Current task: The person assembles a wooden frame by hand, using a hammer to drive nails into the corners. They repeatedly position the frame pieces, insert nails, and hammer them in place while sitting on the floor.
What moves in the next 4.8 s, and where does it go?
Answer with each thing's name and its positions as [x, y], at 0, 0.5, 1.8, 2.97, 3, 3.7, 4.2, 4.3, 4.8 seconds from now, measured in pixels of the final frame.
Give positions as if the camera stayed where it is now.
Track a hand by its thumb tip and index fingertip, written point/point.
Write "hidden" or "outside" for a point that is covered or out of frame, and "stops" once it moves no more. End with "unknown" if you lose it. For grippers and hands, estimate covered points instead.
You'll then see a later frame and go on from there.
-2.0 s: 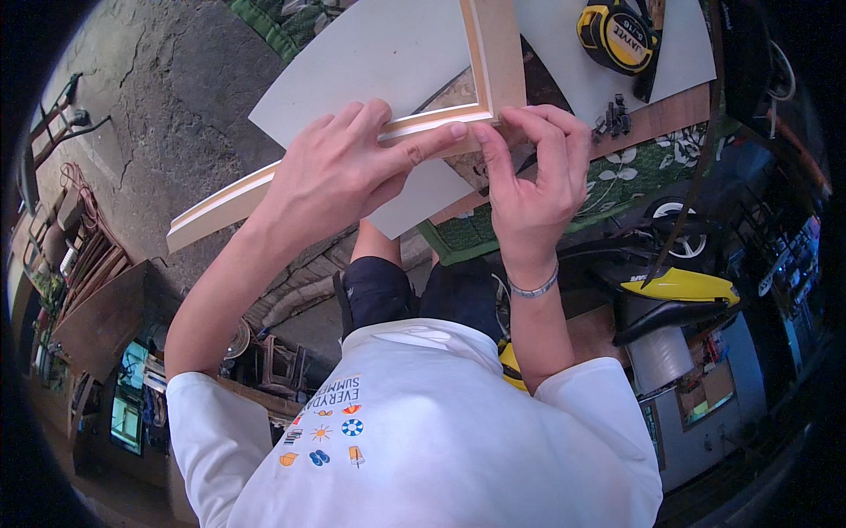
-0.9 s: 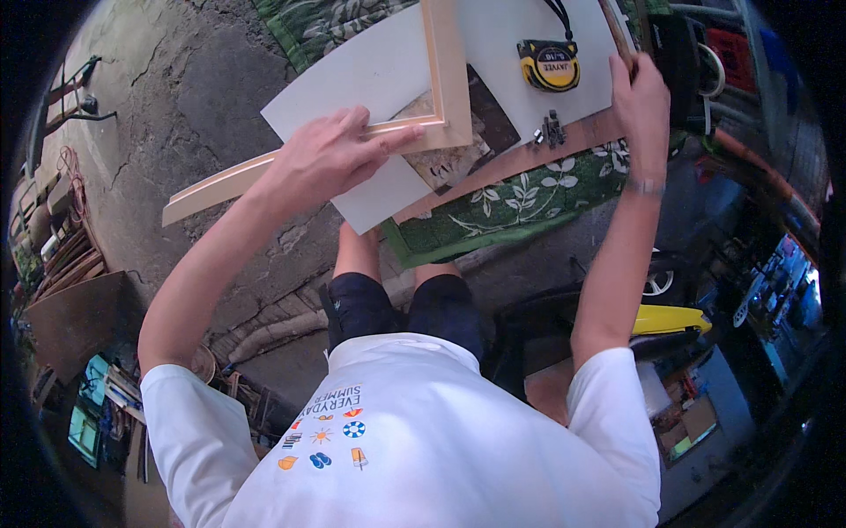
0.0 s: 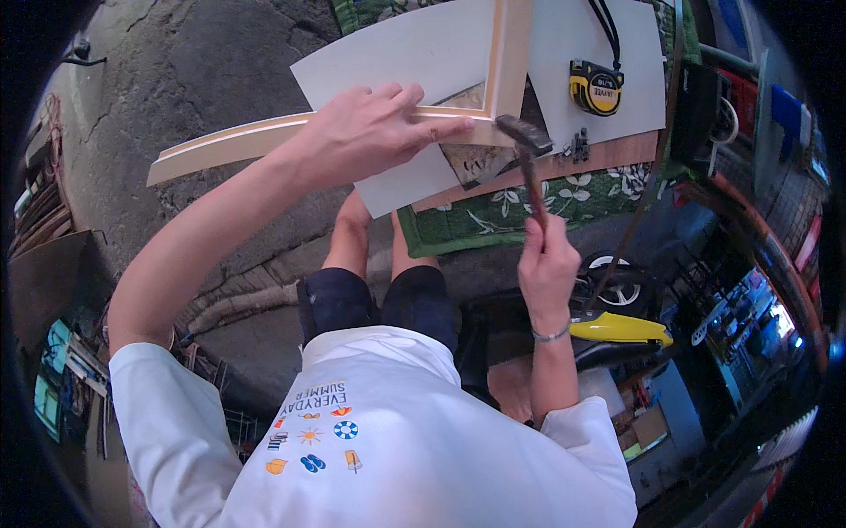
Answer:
hammer with wooden handle: [530, 172] [646, 284] [656, 134] [636, 124] stops
small metal V-nail: hidden hidden hidden [523, 189] [523, 190] [484, 220] [513, 193] [536, 168] [508, 144]
left hand: [412, 143]/[473, 125] [413, 140]/[473, 122] [413, 147]/[475, 127] [506, 198]/[512, 179] [509, 201]/[513, 184] [480, 220]/[476, 219] [431, 174]/[452, 131] [364, 154]/[415, 111] [329, 157]/[398, 137]
right hand: [532, 221]/[536, 220] [555, 246]/[553, 244] [636, 153]/[642, 157] [515, 193]/[536, 190] [512, 195]/[533, 192] [486, 235]/[492, 214] [507, 199]/[523, 185] [528, 175]/[545, 164] [504, 153]/[519, 140]

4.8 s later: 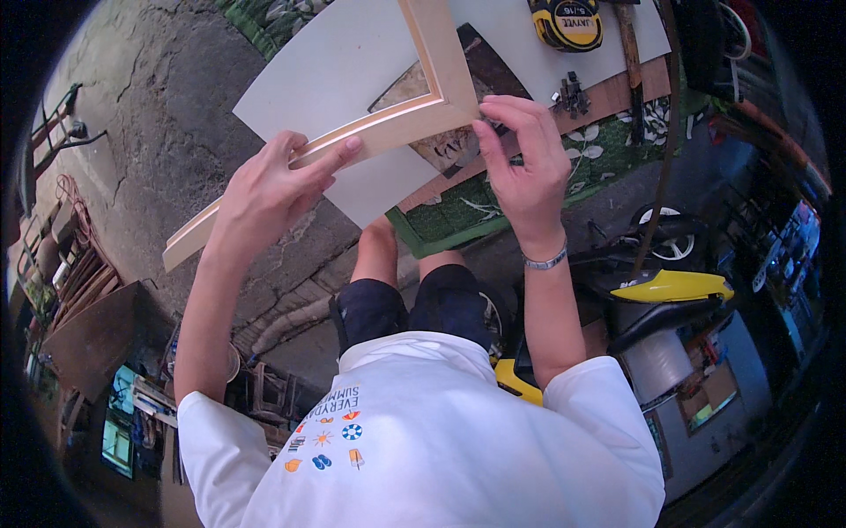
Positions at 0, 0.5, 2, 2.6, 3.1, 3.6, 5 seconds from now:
hammer with wooden handle: [631, 53] [631, 53] [631, 53] [631, 53] [631, 53] [631, 53] [632, 230]
right hand: [478, 126]/[489, 107] [469, 124]/[483, 106] [469, 126]/[483, 107] [469, 126]/[484, 105] [468, 127]/[482, 106] [533, 115]/[560, 100] [583, 262]/[583, 248]

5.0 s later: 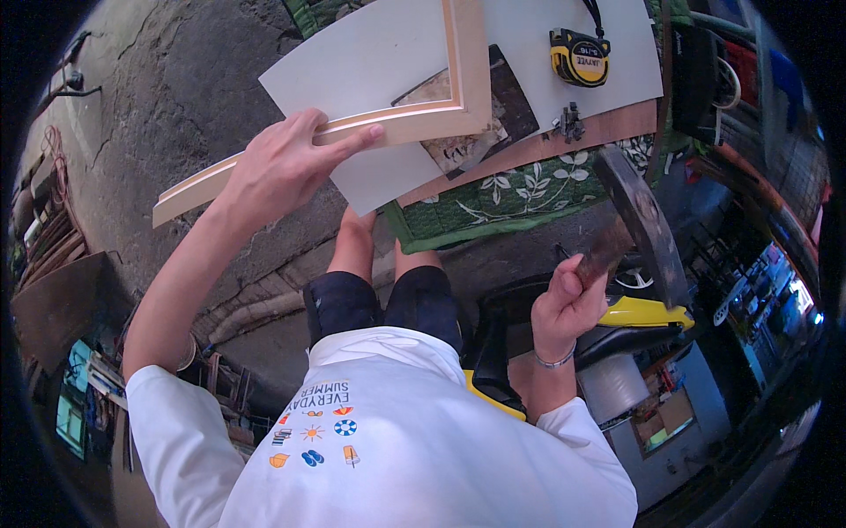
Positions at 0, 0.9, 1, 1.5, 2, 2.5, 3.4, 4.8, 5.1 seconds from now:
hammer with wooden handle: [615, 240] [535, 199] [572, 198] [521, 176] [642, 145] [632, 111] stops
L-shaped wooden frame: [446, 121] [450, 127] [449, 127] [448, 122] [447, 121] [448, 119] [463, 118] [474, 113] [476, 110]
small metal V-nail: hidden hidden hidden hidden hidden [542, 140] [496, 204] [480, 126] [478, 118]
left hand: [321, 161]/[381, 132] [324, 162]/[389, 137] [324, 166]/[391, 140] [323, 157]/[387, 133] [320, 163]/[381, 132] [311, 162]/[379, 135] [484, 211]/[487, 195] [465, 141]/[471, 130] [469, 133]/[472, 124]
right hand: [565, 268]/[565, 258] [526, 246]/[531, 248] [535, 241]/[543, 241] [517, 228]/[525, 231] [617, 173]/[617, 176] [542, 151]/[549, 139] [487, 211]/[509, 198] [495, 135]/[504, 124] [492, 135]/[499, 126]

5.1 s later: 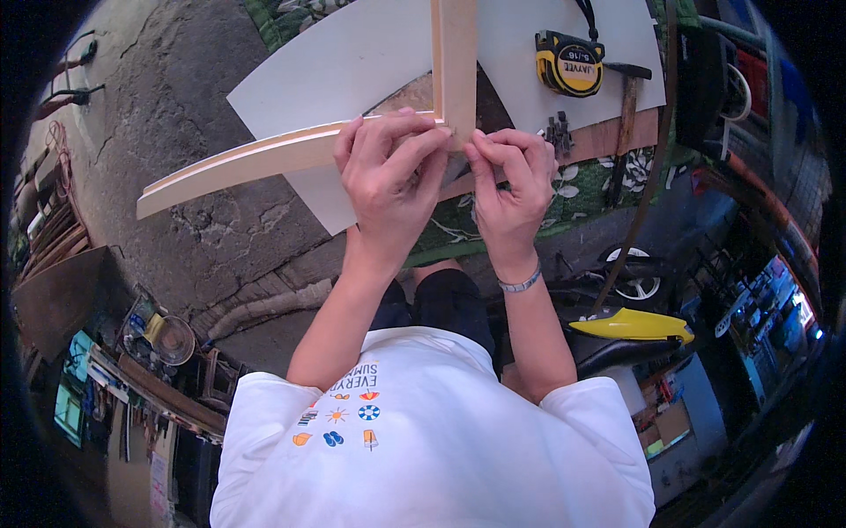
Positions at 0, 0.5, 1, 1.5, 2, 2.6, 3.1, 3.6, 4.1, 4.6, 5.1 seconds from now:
hammer with wooden handle: [627, 121] [628, 118] [637, 116] [547, 189] [515, 181] [512, 185] [503, 183] [536, 197] [508, 183] [616, 302] [576, 222]
left hand: [443, 149]/[444, 139] [440, 148]/[443, 134] [440, 147]/[446, 134] [440, 146]/[448, 133] [442, 146]/[445, 135] [444, 147]/[447, 137] [446, 148]/[449, 137] [446, 148]/[450, 139] [443, 157]/[446, 143] [418, 158]/[439, 143] [417, 161]/[438, 142]
right hand: [468, 150]/[475, 140] [613, 168]/[627, 164] [626, 155]/[641, 152] [531, 246]/[536, 241] [515, 243]/[523, 234] [511, 245]/[520, 235] [509, 243]/[519, 233] [519, 248]/[524, 241] [515, 247]/[522, 235] [526, 262]/[528, 259] [530, 250]/[532, 252]

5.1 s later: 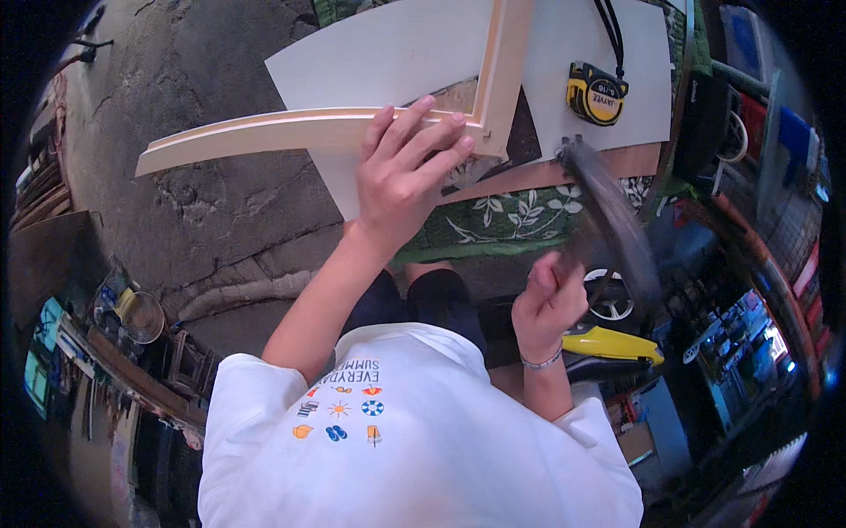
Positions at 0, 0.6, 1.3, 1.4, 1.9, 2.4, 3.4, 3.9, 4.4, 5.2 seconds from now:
hammer with wooden handle: [588, 238] [597, 248] [625, 175] stops
small metal V-nail: hidden hidden hidden [551, 163] [553, 161] [495, 170] [495, 163] [486, 160] [485, 146] [486, 145]
left hand: [440, 164]/[467, 148] [442, 160]/[468, 147] [452, 163]/[489, 141] [457, 163]/[490, 140] [467, 160]/[483, 145] [483, 173]/[483, 162] [484, 175]/[481, 164] [476, 168]/[476, 154] [470, 161]/[478, 148] [471, 158]/[481, 147]
right hand: [538, 260]/[539, 262] [527, 262]/[532, 257] [581, 193]/[595, 183] [555, 176]/[565, 165] [555, 172]/[563, 163] [502, 179]/[509, 173] [501, 170]/[507, 162] [513, 157]/[517, 151] [501, 160]/[508, 153] [605, 206]/[623, 202]

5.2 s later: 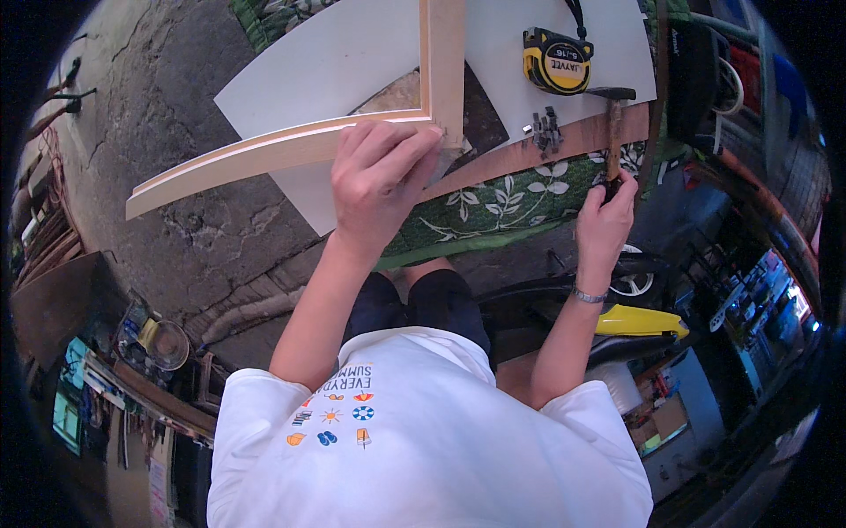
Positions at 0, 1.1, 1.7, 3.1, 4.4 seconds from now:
hammer with wooden handle: [615, 137] [504, 193] [528, 200] [584, 212] [613, 136]
left hand: [431, 148]/[436, 136] [430, 153]/[440, 134] [432, 155]/[438, 135] [431, 144]/[421, 146] [415, 162]/[436, 139]
right hand: [597, 177]/[618, 171] [499, 240]/[507, 229] [511, 247]/[520, 236] [516, 256]/[521, 250] [542, 168]/[555, 152]

